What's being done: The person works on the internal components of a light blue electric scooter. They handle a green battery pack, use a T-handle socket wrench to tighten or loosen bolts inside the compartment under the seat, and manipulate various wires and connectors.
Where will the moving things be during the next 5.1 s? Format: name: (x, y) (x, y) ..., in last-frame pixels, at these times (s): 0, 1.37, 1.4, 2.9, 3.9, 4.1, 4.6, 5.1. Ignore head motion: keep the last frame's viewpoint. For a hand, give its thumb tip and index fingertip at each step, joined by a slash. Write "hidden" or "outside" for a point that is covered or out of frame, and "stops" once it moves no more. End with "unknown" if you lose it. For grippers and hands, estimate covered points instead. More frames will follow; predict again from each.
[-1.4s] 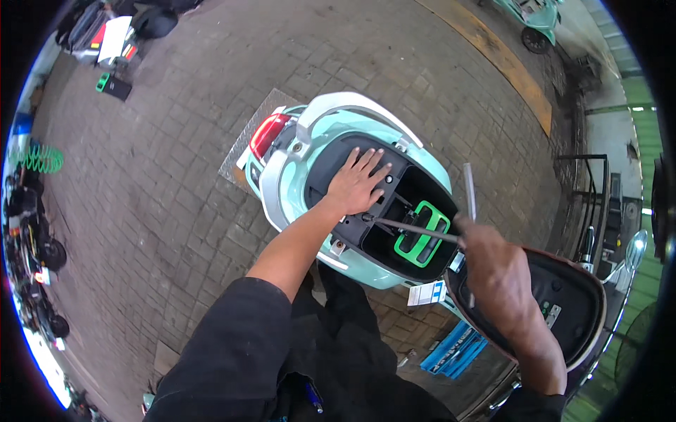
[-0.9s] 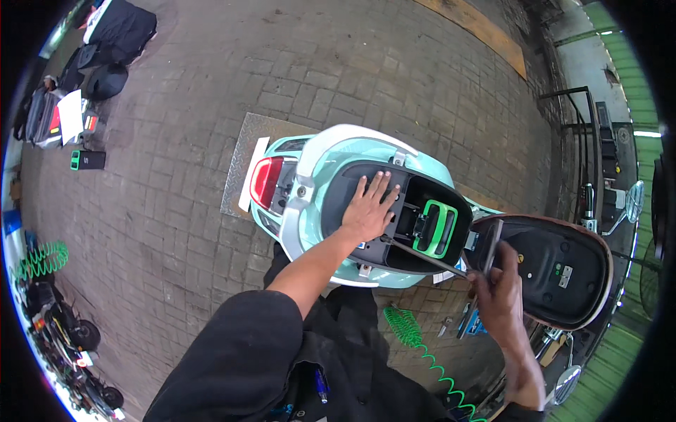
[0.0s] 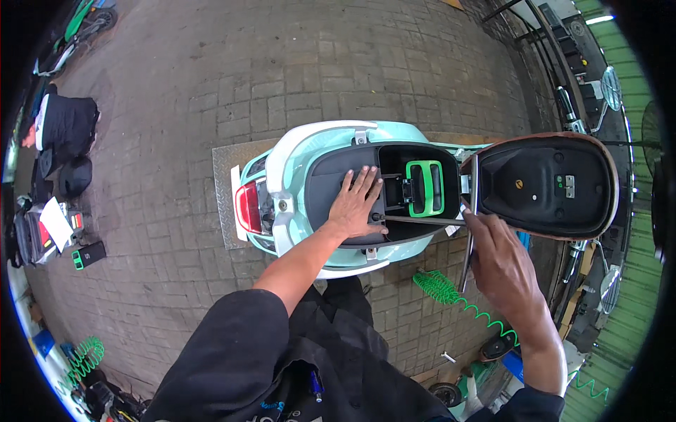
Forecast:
metal T-handle socket wrench: (444, 222) (435, 232) (441, 235) stops
right hand: (476, 244)/(473, 214) (474, 246)/(478, 217) (472, 248)/(480, 221) (481, 246)/(476, 217) (471, 231)/(481, 220) (480, 254)/(477, 224) (465, 238)/(481, 196) (474, 251)/(474, 218)

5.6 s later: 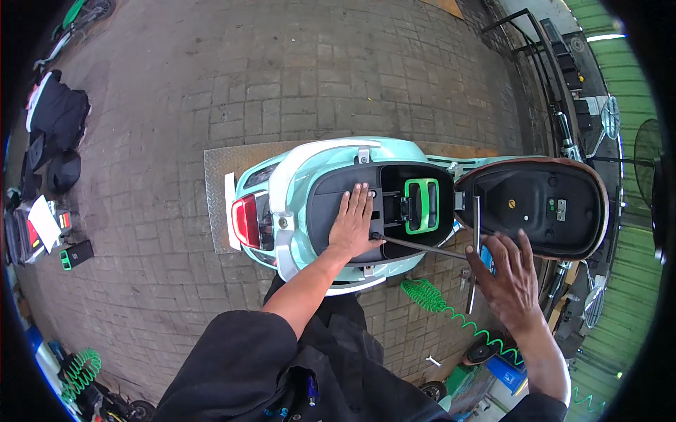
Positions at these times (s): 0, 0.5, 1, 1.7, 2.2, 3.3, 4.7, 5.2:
metal T-handle socket wrench: (446, 252) (433, 269) (444, 254) (468, 231) (439, 194) (436, 200) (404, 191) (433, 196)
right hand: (484, 272)/(476, 247) (452, 264)/(462, 245) (469, 268)/(462, 241) (482, 243)/(498, 235) (460, 198)/(473, 189) (466, 201)/(453, 190) (465, 252)/(449, 236) (458, 186)/(451, 157)

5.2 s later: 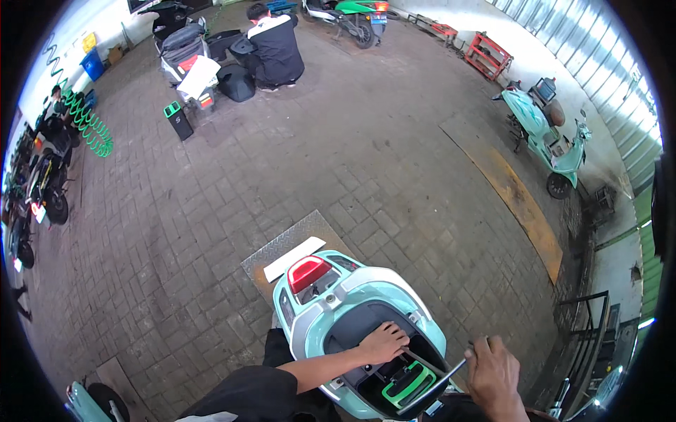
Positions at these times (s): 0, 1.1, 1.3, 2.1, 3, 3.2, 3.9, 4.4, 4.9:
metal T-handle socket wrench: (435, 371) (448, 347) (427, 346) (411, 331) (397, 358) (394, 370) (391, 369) (416, 356) (401, 362)
left hand: (403, 352)/(403, 343) (403, 349)/(404, 342) (396, 350)/(399, 344) (382, 343)/(389, 338) (379, 352)/(396, 341) (377, 351)/(397, 342) (387, 352)/(403, 343) (384, 346)/(395, 343) (396, 348)/(402, 343)
right hand: (466, 362)/(475, 343) (463, 367)/(455, 368) (454, 358)/(446, 343) (415, 365)/(438, 340) (409, 369)/(421, 352) (409, 362)/(423, 344) (407, 366)/(411, 352) (460, 369)/(455, 359) (416, 360)/(439, 337)

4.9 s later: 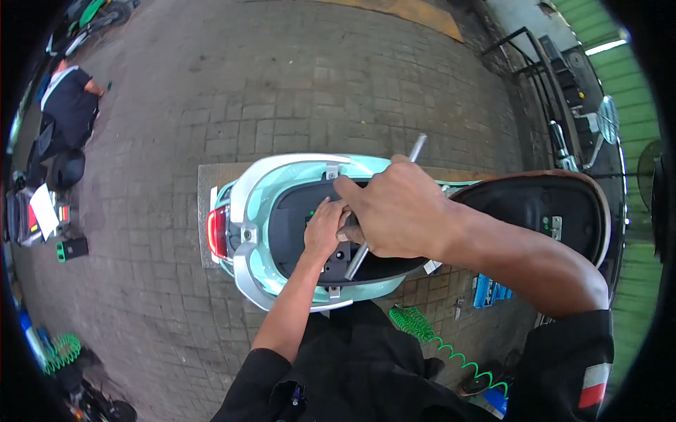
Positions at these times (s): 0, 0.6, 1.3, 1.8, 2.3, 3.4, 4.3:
metal T-handle socket wrench: (357, 234) (476, 275) (435, 267) (438, 262) (449, 258) (455, 267) (457, 266)
left hand: (349, 217)/(349, 207) (336, 220)/(337, 201) (422, 252)/(422, 261) (420, 250)/(424, 257) (434, 256)/(434, 259) (462, 262)/(453, 260) (454, 268)/(449, 265)
right hand: (353, 236)/(355, 189) (483, 301)/(486, 287) (449, 275)/(451, 269) (451, 256)/(454, 252) (462, 254)/(480, 235) (469, 286)/(465, 280) (462, 276)/(455, 262)

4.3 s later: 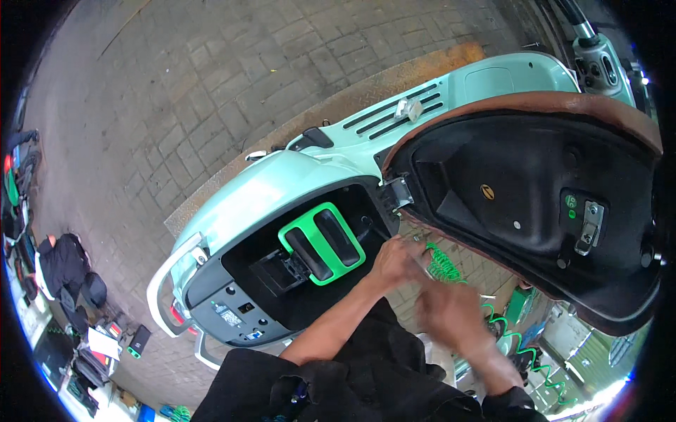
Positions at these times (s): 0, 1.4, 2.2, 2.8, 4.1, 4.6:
metal T-handle socket wrench: (419, 272) (411, 255) (412, 221) (403, 217) (407, 231) (408, 234)
left hand: (426, 257)/(416, 257) (414, 254)/(412, 232) (412, 194)/(397, 206) (411, 202)/(394, 209) (417, 217)/(400, 225) (416, 216)/(400, 224)
right hand: (413, 312)/(403, 286) (404, 248)/(414, 238) (408, 227)/(406, 212) (436, 204)/(461, 169) (410, 255)/(412, 230) (395, 282)/(395, 265)

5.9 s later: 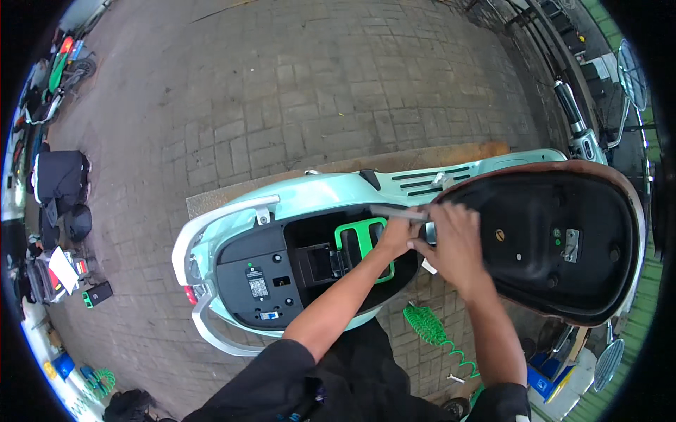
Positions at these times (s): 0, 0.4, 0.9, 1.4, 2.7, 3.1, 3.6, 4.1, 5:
metal T-handle socket wrench: (414, 216) (208, 219) (188, 260) (178, 276) (193, 252) (178, 277) (203, 251) (231, 243) (243, 161)
small white plastic part: (447, 181) (447, 181) (447, 181) (447, 181) (447, 181) (449, 195) (414, 162) (336, 252) (316, 202)
small metal bracket: (438, 179) (438, 179) (438, 179) (440, 185) (394, 138) (456, 186) (420, 209) (338, 257) hidden
left hand: (425, 219)/(419, 215) (249, 242)/(207, 233) (215, 269)/(190, 279) (203, 279)/(181, 292) (223, 256)/(199, 268) (202, 281)/(182, 289) (228, 258)/(207, 265) (257, 242)/(230, 235) (270, 186)/(257, 167)
right hand: (416, 246)/(426, 210) (445, 147)/(457, 125) (429, 157)/(431, 152) (436, 192)/(449, 179) (393, 146)/(399, 142) (447, 189)/(456, 194) (417, 163)/(414, 144) (336, 263)/(340, 251) (333, 410)/(337, 407)

